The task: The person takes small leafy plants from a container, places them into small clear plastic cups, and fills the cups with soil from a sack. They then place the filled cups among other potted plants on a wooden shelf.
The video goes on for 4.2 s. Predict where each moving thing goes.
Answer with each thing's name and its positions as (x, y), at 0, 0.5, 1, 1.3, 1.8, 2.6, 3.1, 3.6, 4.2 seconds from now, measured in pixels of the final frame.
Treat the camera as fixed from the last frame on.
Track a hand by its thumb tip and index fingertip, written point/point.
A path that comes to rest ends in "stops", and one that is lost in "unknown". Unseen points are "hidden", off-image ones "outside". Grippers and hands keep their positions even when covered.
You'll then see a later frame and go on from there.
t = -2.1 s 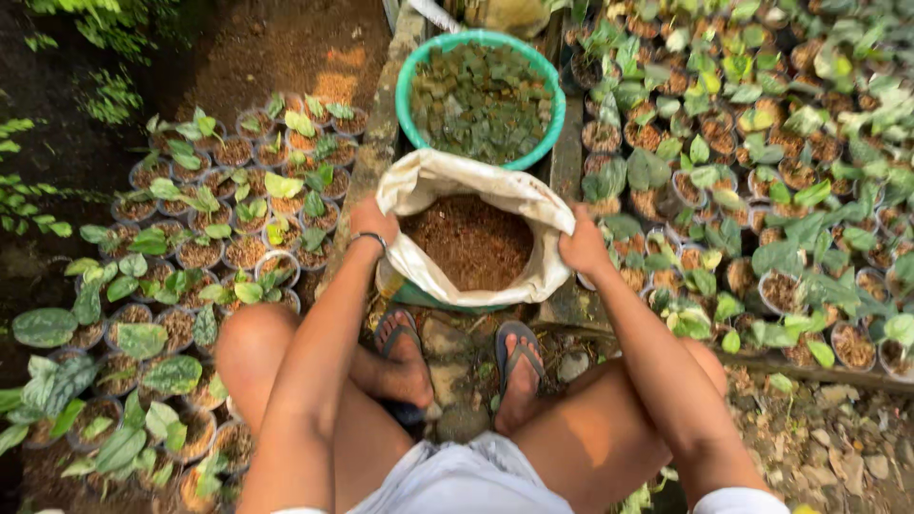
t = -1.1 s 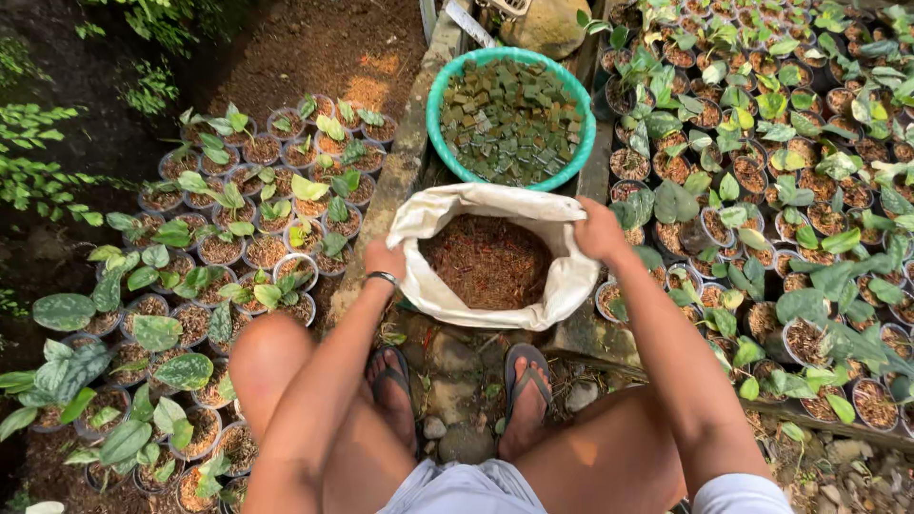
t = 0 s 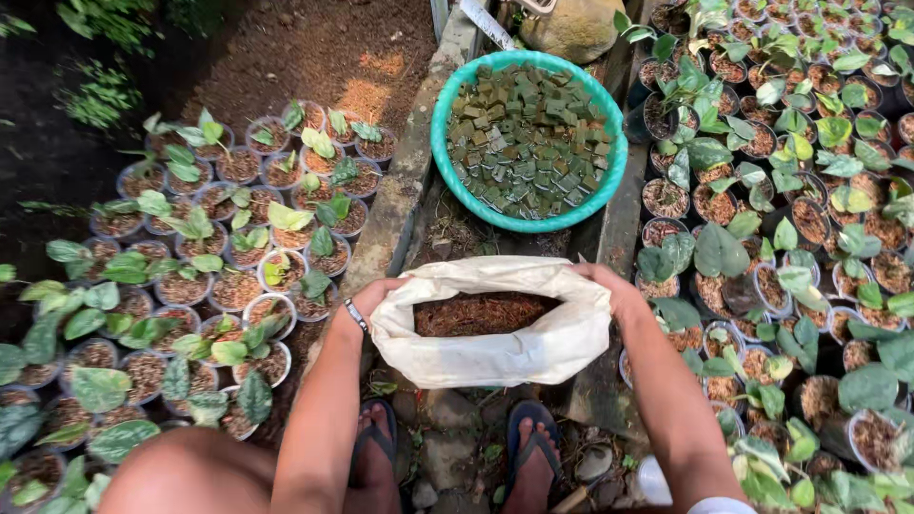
white sack of soil: (488, 321) (472, 317) (477, 355) (462, 370) (465, 346) (456, 384) (477, 343) (464, 347) (457, 349)
left hand: (412, 279)/(427, 284) (394, 277)/(412, 276) (419, 358)/(423, 384) (414, 373)/(418, 392) (435, 363)/(436, 342) (427, 341)/(428, 330) (415, 331)/(420, 300) (493, 465)/(452, 451) (406, 336)/(410, 297)
right hand: (568, 270)/(558, 276) (545, 275)/(527, 278) (566, 351)/(556, 367) (518, 352)/(558, 376) (542, 358)/(533, 350) (556, 355)/(550, 342) (531, 368)/(551, 338) (483, 249)/(484, 236) (527, 364)/(527, 305)

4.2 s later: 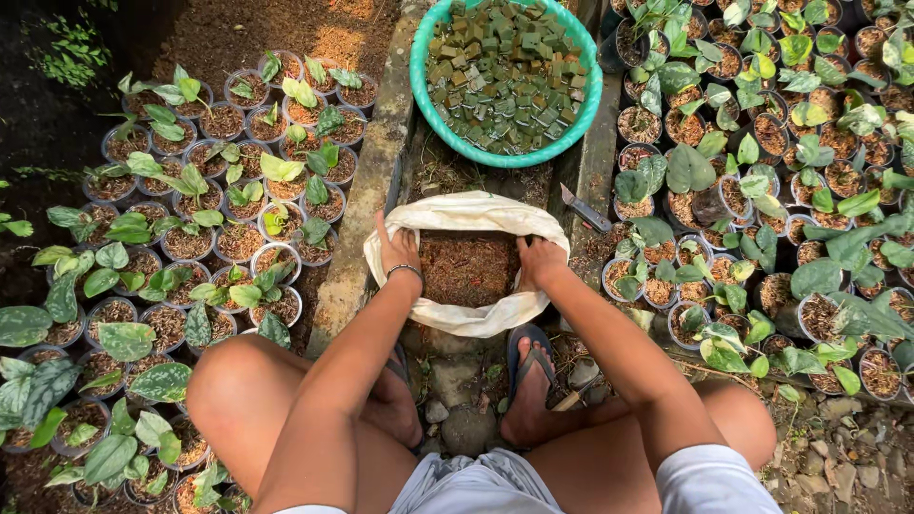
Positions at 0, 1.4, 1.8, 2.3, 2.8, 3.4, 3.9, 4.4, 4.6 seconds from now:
white sack of soil: (466, 264) (484, 268) (506, 269) (672, 329) outside stops
left hand: (412, 261)/(413, 226) (454, 320)/(458, 242) (512, 265)/(483, 259) (570, 272)/(568, 269) (633, 345)/(628, 343) outside outside outside outside
right hand: (524, 282)/(522, 229) (504, 317)/(512, 246) (564, 251)/(571, 247) (817, 457)/(806, 443) outside outside outside outside outside

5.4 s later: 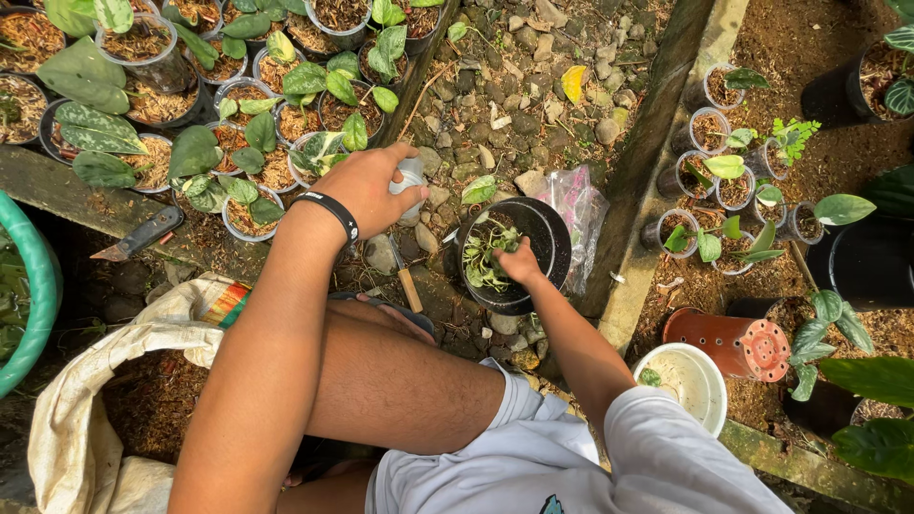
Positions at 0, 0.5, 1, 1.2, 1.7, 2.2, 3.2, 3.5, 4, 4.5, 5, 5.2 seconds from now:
right hand: (495, 248)/(524, 235) (525, 254)/(527, 238) (550, 242)/(546, 231) (555, 231)/(556, 217) (533, 249)/(523, 257) (523, 245)/(520, 234) (540, 272)/(524, 269) (511, 262)/(519, 232) (509, 282)/(510, 271) (547, 243)/(552, 239) (497, 277)/(485, 233) (501, 253)/(498, 235)

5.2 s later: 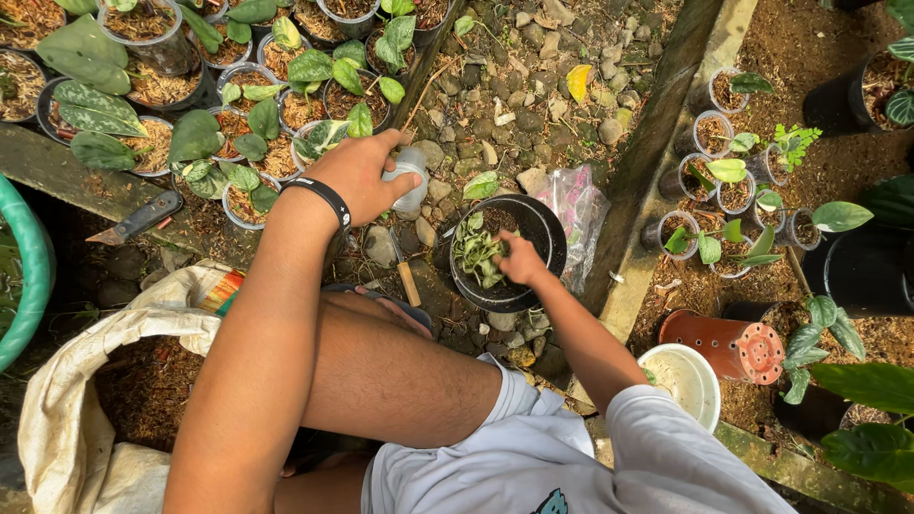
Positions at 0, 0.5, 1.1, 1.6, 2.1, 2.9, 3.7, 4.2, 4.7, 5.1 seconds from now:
small clear plastic cup: (410, 167) (410, 167) (410, 167) (410, 167) (410, 167) (410, 167) (410, 167) (410, 167) (410, 167) (297, 197)
two-leaf plant cutting: hidden hidden hidden (509, 233) (505, 209) (484, 191) (478, 198) (487, 163) (400, 99) (333, 121)
left hand: (414, 180)/(404, 136) (418, 175)/(409, 132) (417, 175)/(410, 131) (415, 175)/(406, 131) (474, 215)/(466, 196) (456, 177)/(447, 187) (465, 208)/(469, 192) (426, 163)/(430, 133) (359, 130)/(355, 128) (289, 141)/(279, 128)
right hand: (495, 257)/(493, 239) (532, 243)/(541, 224) (493, 274)/(476, 252) (505, 248)/(518, 236) (496, 216)/(503, 200) (498, 201)/(504, 199) (485, 207)/(500, 189) (493, 174)/(518, 155) (353, 156)/(352, 139) (329, 170)/(313, 147)

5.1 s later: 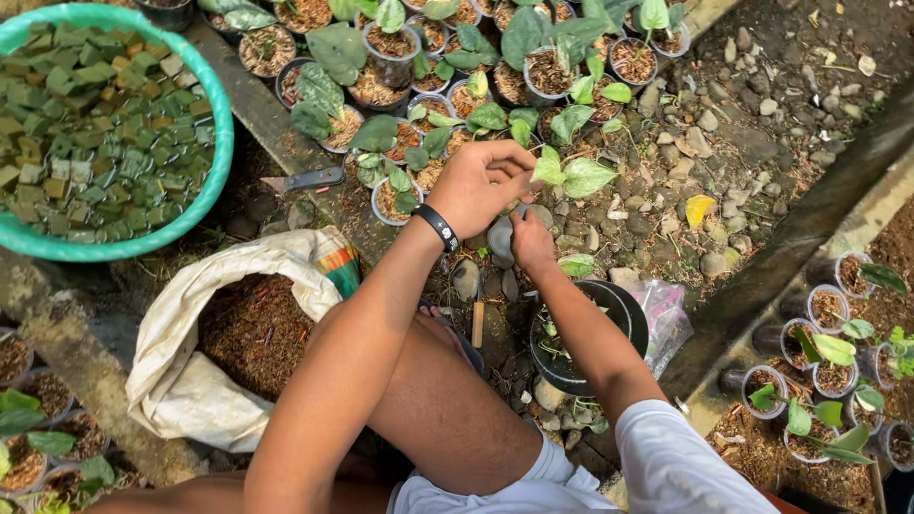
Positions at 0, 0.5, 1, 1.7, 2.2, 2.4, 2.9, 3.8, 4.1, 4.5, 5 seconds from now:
small clear plastic cup: (504, 237) (488, 300) (209, 378) (247, 346) stops
two-leaf plant cutting: (571, 174) (399, 198) (118, 379) outside (90, 411) (150, 402) (246, 380) (221, 373) (213, 378) (193, 396) (186, 388)
single-leaf plant cutting: hidden hidden hidden (345, 185) (387, 181) (358, 167) (172, 317) (154, 339) (140, 346) (130, 354) (123, 353)
left hand: (537, 182)/(531, 174) (392, 180)/(388, 170) (69, 355)/(83, 327) (26, 405)/(35, 384) (94, 388)/(109, 373) (137, 380)/(142, 369) (225, 367)/(227, 356) (205, 384)/(197, 349) (202, 378)/(197, 355) (197, 380)/(191, 359) (187, 375)/(192, 367)
right hand: (520, 232)/(513, 213) (533, 259)/(538, 261) (247, 294)/(245, 286) (337, 200)/(348, 205) (387, 191)/(403, 179) (357, 185)/(375, 168) (206, 339)/(176, 279) (224, 351)/(206, 344) (222, 366)/(195, 354) (220, 386)/(191, 379) (226, 392)/(188, 382)

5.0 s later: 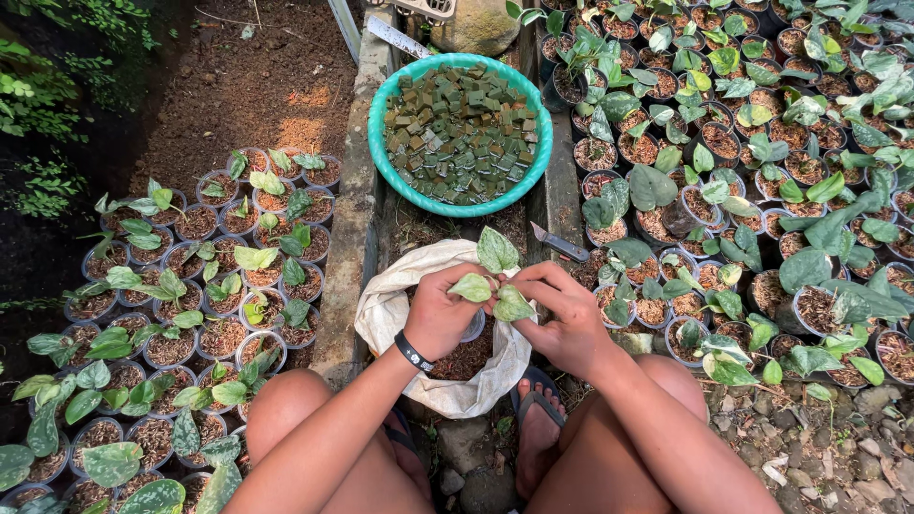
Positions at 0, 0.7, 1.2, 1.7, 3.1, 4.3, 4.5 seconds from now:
two-leaf plant cutting: (493, 296) (506, 283) (509, 278) (500, 277) (503, 277) (508, 267) (494, 250)
single-leaf plant cutting: (496, 251) (498, 255) (504, 249) (513, 229) (552, 238) (551, 231) (567, 232)
left hand: (488, 292)/(495, 289) (495, 293)/(497, 282) (494, 292)/(496, 276) (489, 289)/(486, 274) (494, 289)/(493, 268) (503, 291)/(505, 279) (489, 279)/(489, 266)
right hand: (516, 312)/(511, 288) (513, 298)/(508, 284) (514, 298)/(506, 283) (518, 292)/(509, 279) (523, 292)/(516, 273) (521, 287)/(522, 277) (525, 279)/(521, 263)

